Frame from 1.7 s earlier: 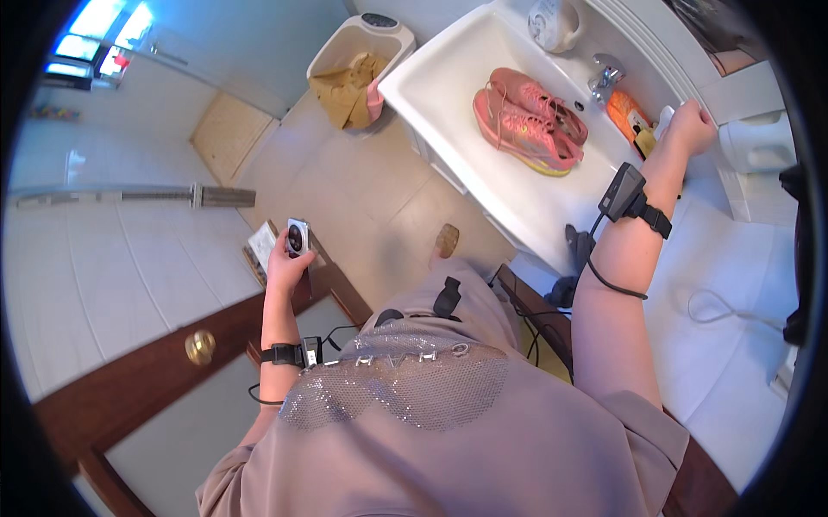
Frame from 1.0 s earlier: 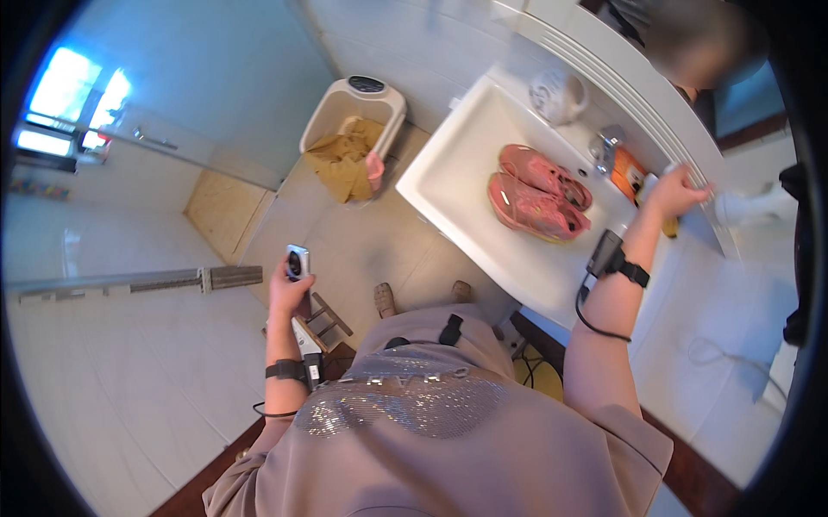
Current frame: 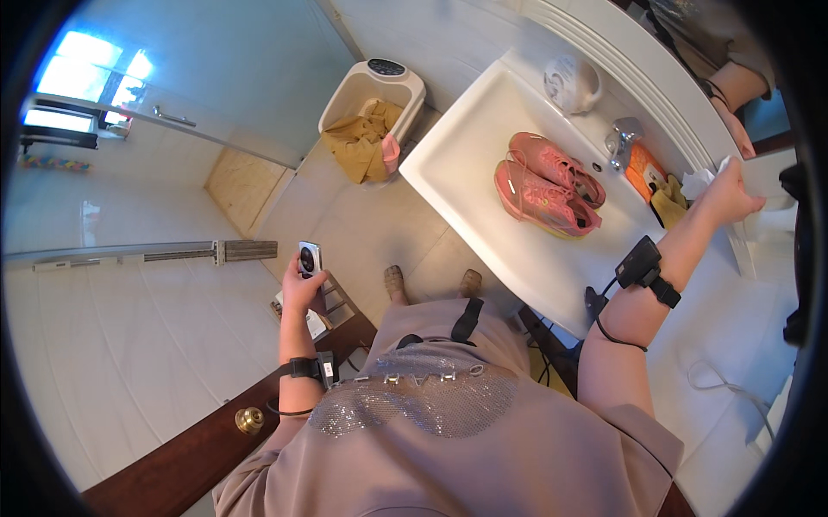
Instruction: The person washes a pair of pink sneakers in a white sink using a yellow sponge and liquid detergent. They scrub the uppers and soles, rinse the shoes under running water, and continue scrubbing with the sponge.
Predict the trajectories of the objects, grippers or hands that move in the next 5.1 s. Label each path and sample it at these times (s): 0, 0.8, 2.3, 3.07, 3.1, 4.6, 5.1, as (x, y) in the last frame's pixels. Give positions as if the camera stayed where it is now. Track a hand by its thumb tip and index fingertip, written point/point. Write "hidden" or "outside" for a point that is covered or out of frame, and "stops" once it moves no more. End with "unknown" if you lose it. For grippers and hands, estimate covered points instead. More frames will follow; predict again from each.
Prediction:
red and silver smartphone: (310, 268) (311, 243) (310, 240) (704, 147) (704, 144) (707, 130) (707, 130)
white wipe: (697, 182) (685, 232) (438, 193) (595, 301) (596, 304) hidden (619, 318)
mirrored white cabinet door: (712, 84) (684, 69) outside outside stops
dark gray cloth: (594, 304) (594, 304) (594, 304) hidden hidden (629, 315) (607, 283)
left hand: (325, 272)/(301, 253) (323, 248)/(307, 225) (322, 246)/(311, 218) (684, 171)/(694, 115) (689, 164)/(697, 111) (497, 190)/(494, 184) (549, 195)/(543, 188)
right hand: (736, 157)/(756, 182) (740, 231)/(748, 240) (374, 198)/(394, 159) (624, 266)/(619, 261) (626, 269)/(621, 263) (631, 334)/(644, 328) (632, 295)/(651, 290)

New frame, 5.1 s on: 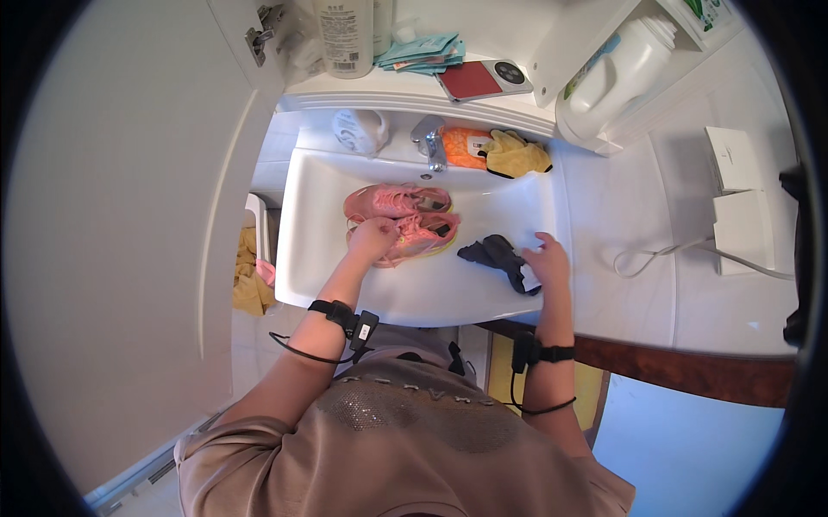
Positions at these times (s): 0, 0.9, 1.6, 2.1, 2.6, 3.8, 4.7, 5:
white wipe: (529, 277) (414, 232) (434, 201) (382, 170) hidden (410, 202) (472, 205) (488, 198)
dark gray cloth: (498, 258) (361, 193) (322, 157) (325, 163) (320, 162) (326, 134) stops
round white container: (360, 131) (360, 131) (375, 134) (347, 134) (359, 140) (391, 131) stops
left hand: (397, 233)/(391, 230) (358, 192)/(355, 184) (394, 142)/(337, 125) (350, 167)/(343, 151) (324, 164)/(313, 149) (332, 182)/(327, 178) (419, 211)/(405, 202) (405, 202)/(399, 202)
right hand: (525, 252)/(539, 233) (387, 220)/(384, 195) (418, 159)/(417, 153) (341, 141)/(345, 133) (333, 156)/(347, 156) (407, 141)/(403, 148) (478, 201)/(479, 198) (493, 198)/(495, 192)

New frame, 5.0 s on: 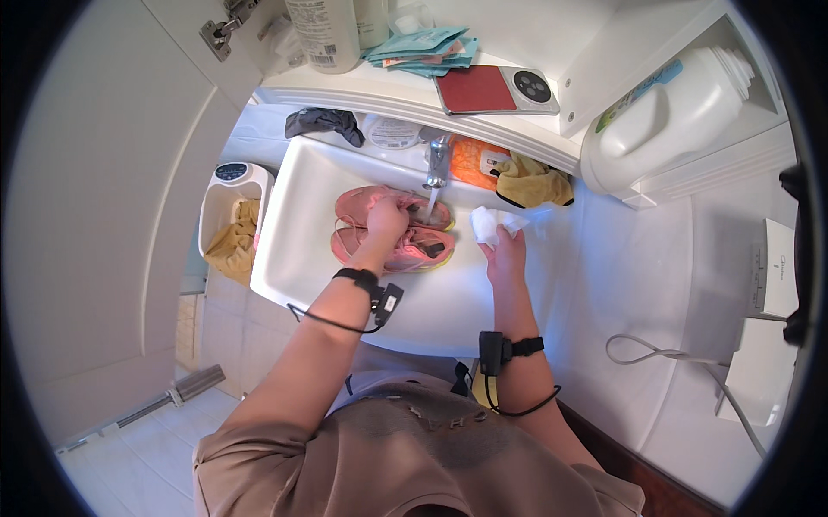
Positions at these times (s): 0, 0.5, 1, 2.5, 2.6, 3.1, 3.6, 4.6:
white wipe: (493, 224) (441, 226) hidden hidden hidden hidden hidden hidden
pink sneaker: (393, 207) (385, 203) (388, 197) (412, 207) (414, 207) (411, 202) (402, 199) (413, 209)
left hand: (404, 209)/(397, 207) (400, 226)/(398, 228) (403, 225)/(401, 224) (386, 238)/(385, 215) (387, 236)/(386, 214) (387, 237)/(386, 214) (388, 239)/(389, 215) (390, 243)/(386, 220)
right hand: (497, 225)/(503, 217) (420, 231)/(429, 236) (421, 236)/(427, 234) (423, 222)/(416, 226) (429, 236)/(433, 241) (401, 236)/(422, 233) (399, 240)/(416, 231) (446, 253)/(464, 240)

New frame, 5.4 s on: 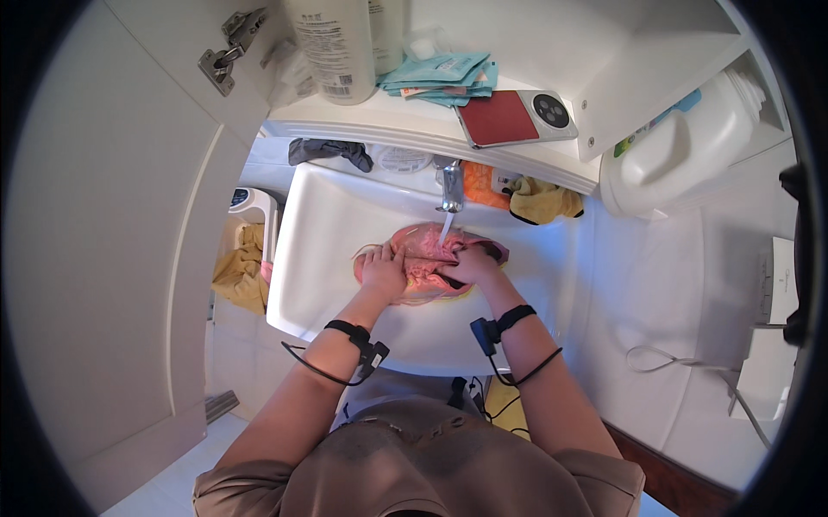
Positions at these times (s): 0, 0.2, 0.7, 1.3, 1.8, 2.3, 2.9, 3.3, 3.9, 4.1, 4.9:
white wipe: hidden hidden hidden (464, 293) hidden hidden hidden hidden (420, 268) (413, 266) (423, 265)
pink sneaker: (442, 242) (443, 242) (441, 242) (462, 255) (506, 269) (495, 294) (438, 282) (435, 280) (453, 276) stops
pink sneaker: (418, 277) (417, 277) (421, 278) (421, 263) (426, 254) (428, 238) (421, 239) stops
left hand: (400, 271)/(400, 244) (402, 271)/(403, 244) (410, 277)/(412, 247) (411, 273)/(422, 258) (422, 259)/(421, 248) (425, 244)/(421, 232) (400, 301)/(409, 281) (395, 295)/(405, 279) (398, 299)/(395, 275) (399, 300)/(392, 274) (403, 301)/(401, 278)
right hand: (440, 274)/(457, 251) (443, 272)/(460, 252) (461, 273)/(472, 259) (451, 302)/(458, 286) (523, 296)/(525, 297) (519, 322)/(520, 325) (457, 300)/(460, 294) (437, 296)/(445, 286) (396, 283)/(400, 274) (412, 281)/(412, 276) (424, 280)/(426, 277)

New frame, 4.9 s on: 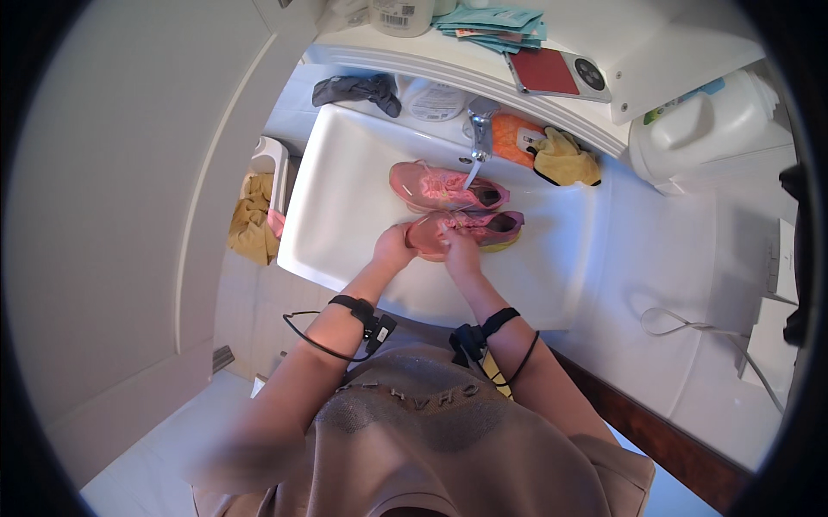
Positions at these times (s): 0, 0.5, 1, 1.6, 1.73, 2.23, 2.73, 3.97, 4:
white wipe: (442, 215) (451, 213) (436, 205) (418, 195) (423, 192) (445, 196) (444, 202) (456, 184) (458, 184)
white detergent bottle with handle: (701, 125) (701, 125) (703, 121) (702, 177) (681, 214) (506, 266) (499, 265) (510, 247) (513, 248)
left hand: (419, 250)/(418, 227) (460, 217)/(462, 216) (408, 187)/(420, 195) (407, 168)/(423, 168) (412, 171)/(425, 168) (427, 178)/(450, 179) (426, 187)/(447, 183) (433, 171)/(458, 163) (436, 169)/(461, 162)
right hand: (441, 231)/(443, 228) (451, 226)/(450, 217) (676, 156)/(689, 159) (717, 195)/(711, 185) (702, 237)/(699, 227) (510, 275)/(529, 267) (491, 272)/(527, 264) (506, 258)/(537, 255) (508, 256)/(538, 255)

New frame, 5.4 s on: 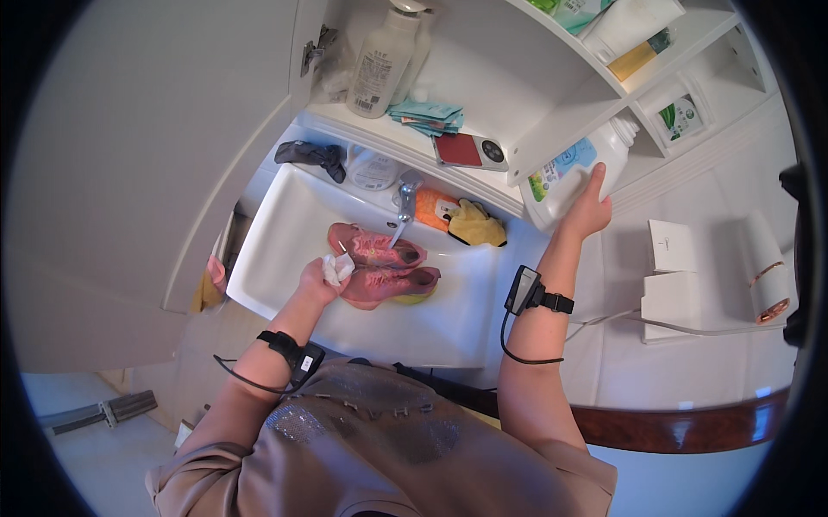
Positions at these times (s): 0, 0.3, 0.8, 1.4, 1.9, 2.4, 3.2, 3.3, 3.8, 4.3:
white wipe: (338, 268) (328, 273) (332, 282) (419, 294) (444, 306) (416, 292) (386, 293) (380, 293) (396, 280) (421, 289)
pink sneaker: (391, 284) (391, 284) (391, 284) (387, 284) (380, 294) (377, 289) (345, 242) (344, 238) (374, 253) (371, 284)
left hand: (320, 258)/(337, 253) (311, 263)/(326, 259) (316, 268)/(336, 265) (398, 290)/(397, 273) (382, 309)/(384, 308) (374, 283)/(382, 284) (334, 246)/(356, 234) (337, 241)/(355, 235) (368, 263)/(368, 262) (373, 297)/(374, 303)
right hand: (599, 165)/(590, 179) (564, 210)/(581, 214) (373, 220)/(379, 195) (422, 292)/(422, 286) (443, 305)/(444, 298) (408, 295)/(415, 297) (369, 291)/(385, 287) (362, 293)/(378, 290) (405, 257)/(398, 266) (408, 284)/(427, 279)

